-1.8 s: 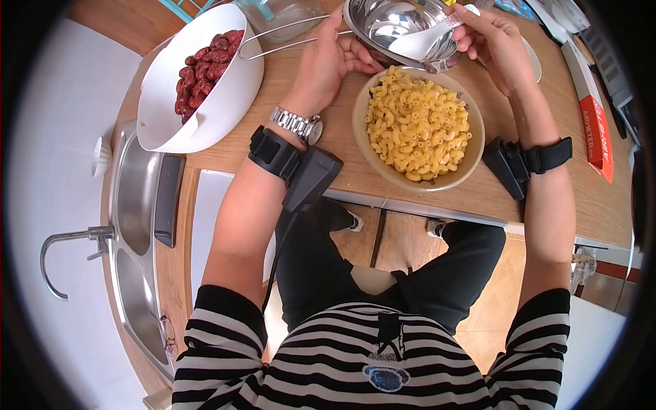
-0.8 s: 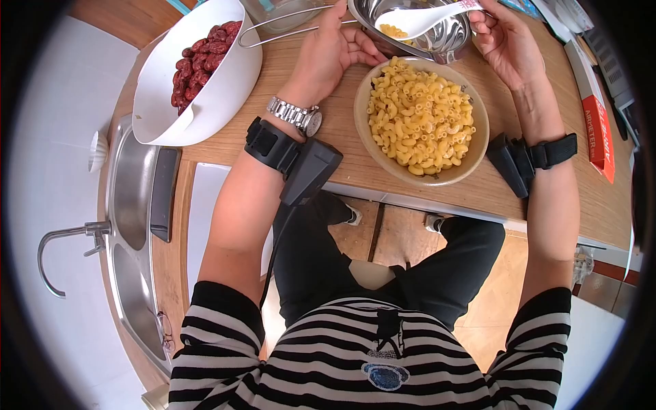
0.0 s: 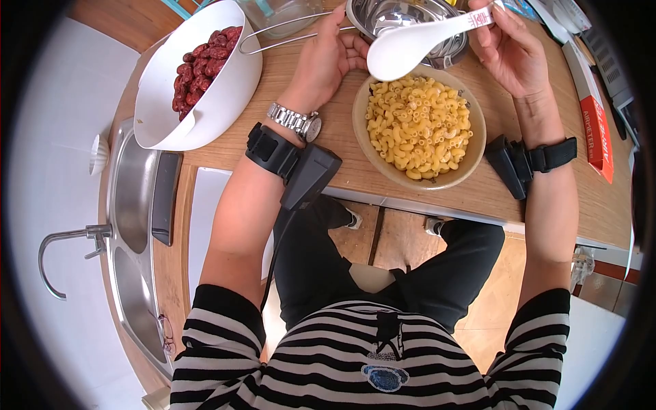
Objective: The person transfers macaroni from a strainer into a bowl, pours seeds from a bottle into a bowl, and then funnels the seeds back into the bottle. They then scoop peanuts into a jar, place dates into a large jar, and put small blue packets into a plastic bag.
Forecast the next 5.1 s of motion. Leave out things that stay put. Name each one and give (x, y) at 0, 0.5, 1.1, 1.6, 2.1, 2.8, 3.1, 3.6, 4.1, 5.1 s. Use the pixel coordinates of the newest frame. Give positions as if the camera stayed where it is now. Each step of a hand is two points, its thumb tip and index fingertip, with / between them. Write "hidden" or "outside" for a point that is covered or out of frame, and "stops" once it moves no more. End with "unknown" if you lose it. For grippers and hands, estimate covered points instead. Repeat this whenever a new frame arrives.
steel strainer pot with wire handle: (408, 26) (406, 23) (405, 23) (406, 26) (408, 27) (407, 22) (407, 23) (405, 20) (398, 9) (400, 7)
white ceramic soup spoon: (420, 41) (438, 21) (420, 35) (416, 25) (420, 21) (427, 30) (425, 44) outside (450, 3) (414, 18)
left hand: (342, 3)/(374, 9) (333, 11)/(369, 37) (334, 10)/(369, 39) (334, 10)/(370, 39) (337, 8)/(375, 29) (339, 10)/(373, 29) (338, 10)/(368, 19) (334, 11)/(367, 17) (324, 6)/outside (325, 5)/outside
right hand: (497, 3)/(475, 4) outside/(467, 3) (465, 11)/(447, 12) (476, 5)/(463, 7) outside/(470, 1) (496, 3)/outside (501, 12)/(470, 3) outside (477, 1)/outside (475, 8)/(457, 9)

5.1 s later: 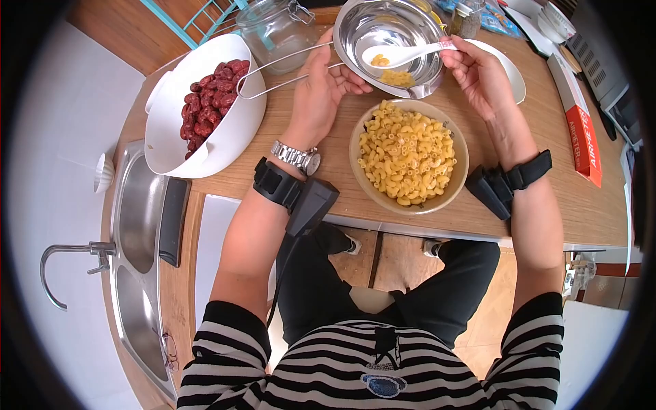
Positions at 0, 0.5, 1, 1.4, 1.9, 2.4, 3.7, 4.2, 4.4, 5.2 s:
white ceramic soup spoon: (403, 54) (428, 81) (429, 40) (432, 40) (399, 64) (415, 43) (428, 49) (399, 66) (397, 64) (409, 53)
right hand: (459, 39)/(442, 42) (484, 36)/(458, 34) (489, 25)/(464, 17) (458, 36)/(445, 27) (447, 43)/(434, 48) (474, 31)/(455, 29) (453, 38)/(442, 32) (447, 44)/(433, 49) (450, 45)/(436, 48) (471, 34)/(449, 30)

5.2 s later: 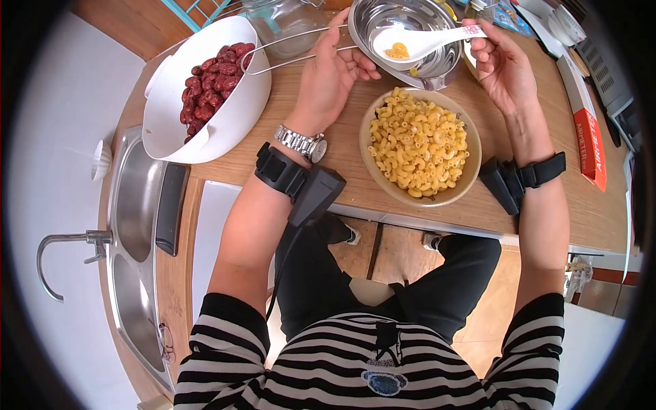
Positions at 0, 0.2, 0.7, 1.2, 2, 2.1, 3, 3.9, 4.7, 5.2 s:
steel strainer pot with wire handle: (405, 39) (405, 38) (406, 37) (406, 36) (408, 36) (408, 36) (411, 44) (409, 47) (412, 49) (416, 51)
white ceramic soup spoon: (422, 42) (430, 62) (441, 37) (434, 51) (412, 43) (418, 42) (431, 51) (428, 59) stops
left hand: (332, 24)/(350, 12) (333, 24)/(351, 12) (334, 29)/(356, 15) (332, 30)/(354, 15) (334, 30)/(356, 14) (334, 30)/(356, 14) (336, 33)/(357, 19) (337, 31)/(365, 25) (336, 33)/(366, 30) (339, 40)/(366, 50)
right hand: (487, 27)/(464, 22) (502, 32)/(474, 22) (485, 25)/(467, 19) (470, 31)/(455, 29) (477, 31)/(455, 30) (480, 29)/(458, 24) (493, 23)/(467, 16) (462, 33)/(447, 36) (463, 34)/(451, 34) (463, 37)/(454, 36)

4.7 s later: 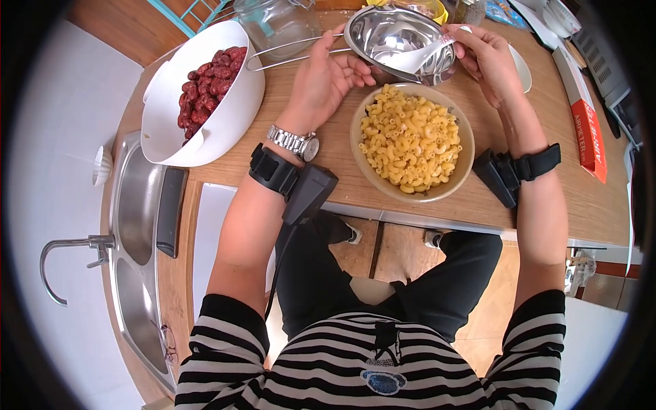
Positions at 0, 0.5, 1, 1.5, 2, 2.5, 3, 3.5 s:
steel strainer pot with wire handle: (400, 45) (407, 46) (454, 54) stops
white ceramic soup spoon: (416, 56) (421, 58) (424, 59) (421, 59) (422, 59) (425, 57) (430, 42) (444, 20)
beige ceramic bowl: (412, 142) (412, 142) (412, 142) (411, 142) (406, 140) (396, 142) (370, 131) (348, 29)
dry yellow macaroni: (410, 139) (410, 139) (410, 139) (410, 140) (404, 138) (393, 140) (365, 127) (349, 21)
left hand: (325, 34)/(355, 29) (329, 40)/(357, 48) (323, 46)/(355, 68) (361, 152)/(378, 147) (370, 160)/(385, 149) (359, 169)/(375, 150) (309, 164)/(334, 127) (295, 41)/(323, 24)
right hand: (453, 28)/(441, 29) (453, 31)/(445, 30) (451, 31)/(445, 36) (449, 33)/(444, 38) (448, 30)/(445, 38) (455, 31)/(446, 34) (474, 22)/(461, 22) (496, 16)/(483, 12)

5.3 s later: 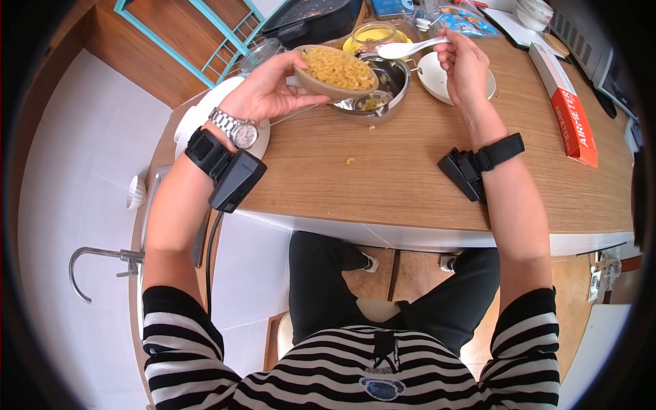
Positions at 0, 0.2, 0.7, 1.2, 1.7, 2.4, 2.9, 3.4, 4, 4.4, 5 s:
white ceramic soup spoon: (406, 48) (407, 48) (411, 49) (411, 49) (380, 70) (424, 132) (418, 141) (416, 150) (420, 156) (424, 158) (420, 150)
beige ceramic bowl: (335, 74) (346, 75) (343, 68) (334, 52) (334, 108) (416, 167) (417, 156) (418, 156) (418, 156) (418, 156) (424, 155)
dry yellow macaroni: (337, 69) (350, 73) (370, 82) stops
left hand: (308, 63)/(313, 65) (315, 60)/(319, 63) (333, 47)/(333, 47) (329, 48)/(317, 25) (287, 102)/(306, 105) (378, 175)/(392, 170) (385, 165)/(394, 161) (353, 163)/(350, 147) (363, 139)/(363, 130) (377, 141)/(382, 130) (364, 139)/(366, 128)
right hand: (450, 33)/(439, 31) (450, 33)/(439, 31) (450, 33)/(440, 30) (451, 32)/(440, 31) (436, 35)/(418, 36) (424, 69)/(414, 80) (418, 81)/(421, 94) (417, 96)/(428, 107) (434, 131)/(441, 127) (442, 125)/(443, 126) (455, 136)/(451, 133)

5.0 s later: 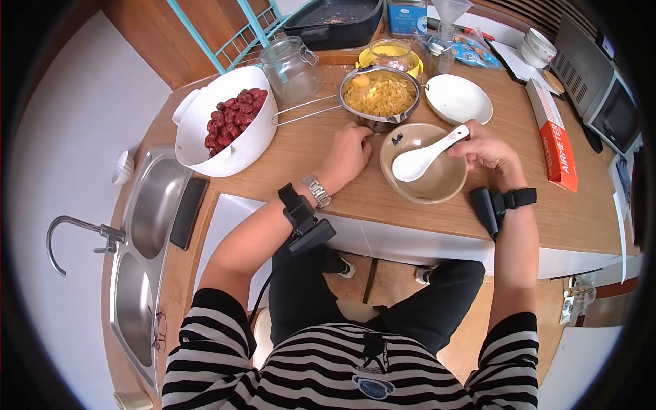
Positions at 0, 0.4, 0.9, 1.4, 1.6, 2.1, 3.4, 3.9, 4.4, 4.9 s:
steel strainer pot with wire handle: (379, 97) (379, 97) (380, 96) (383, 97) (383, 97) (383, 97) (381, 105) (360, 71) (515, 83) (501, 82)
white ceramic soup spoon: (424, 157) (444, 157) (443, 157) (443, 157) (443, 156) (444, 157) (430, 161) stops
beige ceramic bowl: (423, 164) (440, 163) stops
dry yellow macaroni: (379, 94) (379, 94) (379, 94) (379, 94) (379, 94) (379, 94) (387, 101) (369, 65) (516, 78) (502, 79)
left hand: (369, 144)/(372, 134) (373, 144)/(376, 135) (369, 147)/(378, 135) (378, 156)/(385, 149) (376, 162)/(377, 162) (365, 107)/(366, 87) (335, 182)/(319, 150) (338, 178)/(316, 149) stops
right hand: (452, 151)/(449, 148) (464, 146)/(463, 143) (463, 145)/(462, 142) (462, 146)/(462, 142) (462, 145)/(461, 143) (462, 145)/(459, 142) (346, 133)/(333, 141) (356, 138)/(356, 144) (528, 106)/(523, 113) (517, 102)/(515, 113)

